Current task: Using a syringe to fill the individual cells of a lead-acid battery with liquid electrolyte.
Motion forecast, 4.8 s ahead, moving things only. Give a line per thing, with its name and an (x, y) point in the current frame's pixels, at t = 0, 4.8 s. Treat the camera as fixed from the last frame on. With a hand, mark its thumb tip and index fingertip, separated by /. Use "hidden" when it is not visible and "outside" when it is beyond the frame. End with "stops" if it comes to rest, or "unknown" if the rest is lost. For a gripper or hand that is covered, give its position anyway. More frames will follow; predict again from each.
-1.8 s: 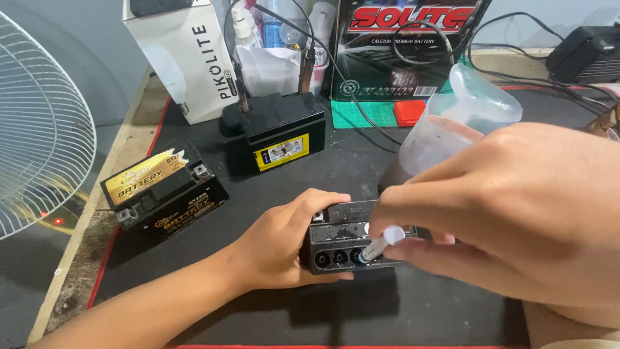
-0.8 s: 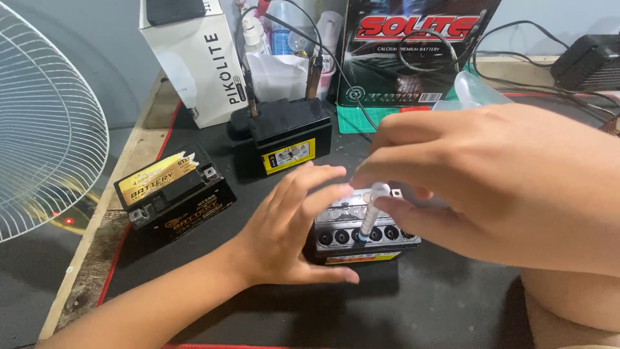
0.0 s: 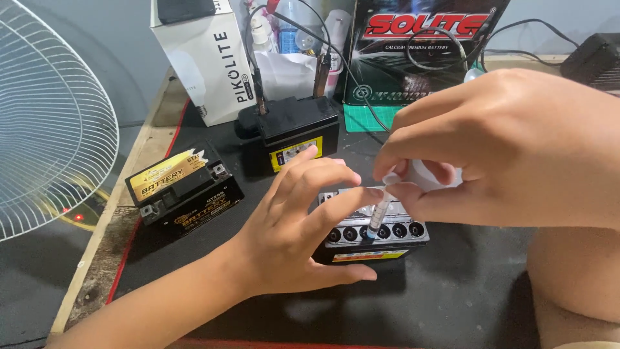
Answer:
left hand: (377, 275)/(372, 194) (369, 261)/(366, 197)

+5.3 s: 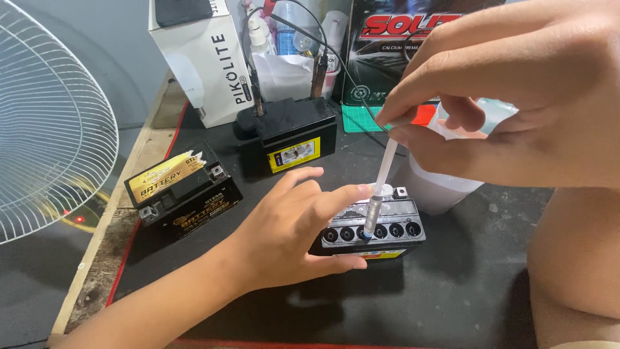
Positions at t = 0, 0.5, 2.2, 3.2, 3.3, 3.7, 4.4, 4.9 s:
clear syringe with blue needle hub: hidden hidden outside (536, 130) (554, 125) (538, 125) (519, 130) (525, 133)
left hand: (365, 260)/(361, 194) (356, 257)/(360, 198) (320, 268)/(303, 240) (521, 139)/(579, 16) (533, 107)/outside (529, 92)/outside (577, 85)/outside (574, 77)/outside

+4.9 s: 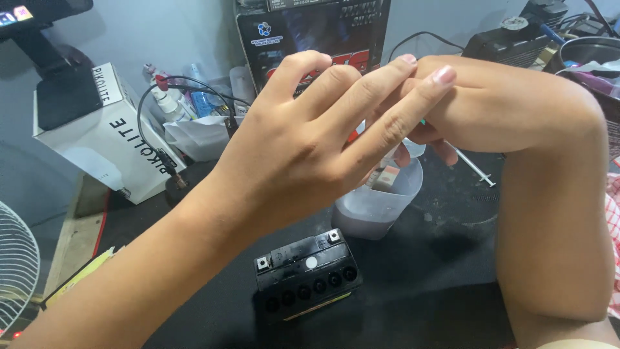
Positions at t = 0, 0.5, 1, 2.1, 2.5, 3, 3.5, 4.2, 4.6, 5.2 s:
clear syringe with blue needle hub: (384, 163) (384, 149) (385, 141) (384, 147) (383, 149) (391, 158) (438, 156) (415, 251) (384, 260) (383, 283)
left hand: (396, 116)/(439, 77) (386, 108)/(415, 74) (380, 89)/(418, 67) (369, 103)/(368, 92) (370, 108)/(364, 108) (374, 112)/(366, 117) (311, 268)/(291, 204) (286, 325)/(267, 241) (285, 318)/(268, 246) (294, 330)/(256, 238)
right hand: (411, 120)/(412, 164) (397, 100)/(395, 147) (405, 88)/(399, 132) (372, 115)/(369, 161) (381, 126)/(373, 161) (396, 122)/(398, 146) (394, 119)/(451, 149) (447, 276)/(446, 262) (388, 281)/(402, 273) (392, 251)/(392, 192)

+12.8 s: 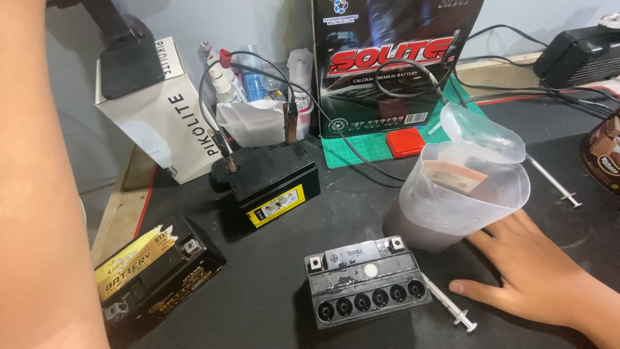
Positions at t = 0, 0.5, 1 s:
right hand: (451, 286)/(444, 223) (453, 286)/(447, 228) (477, 287)/(486, 293)

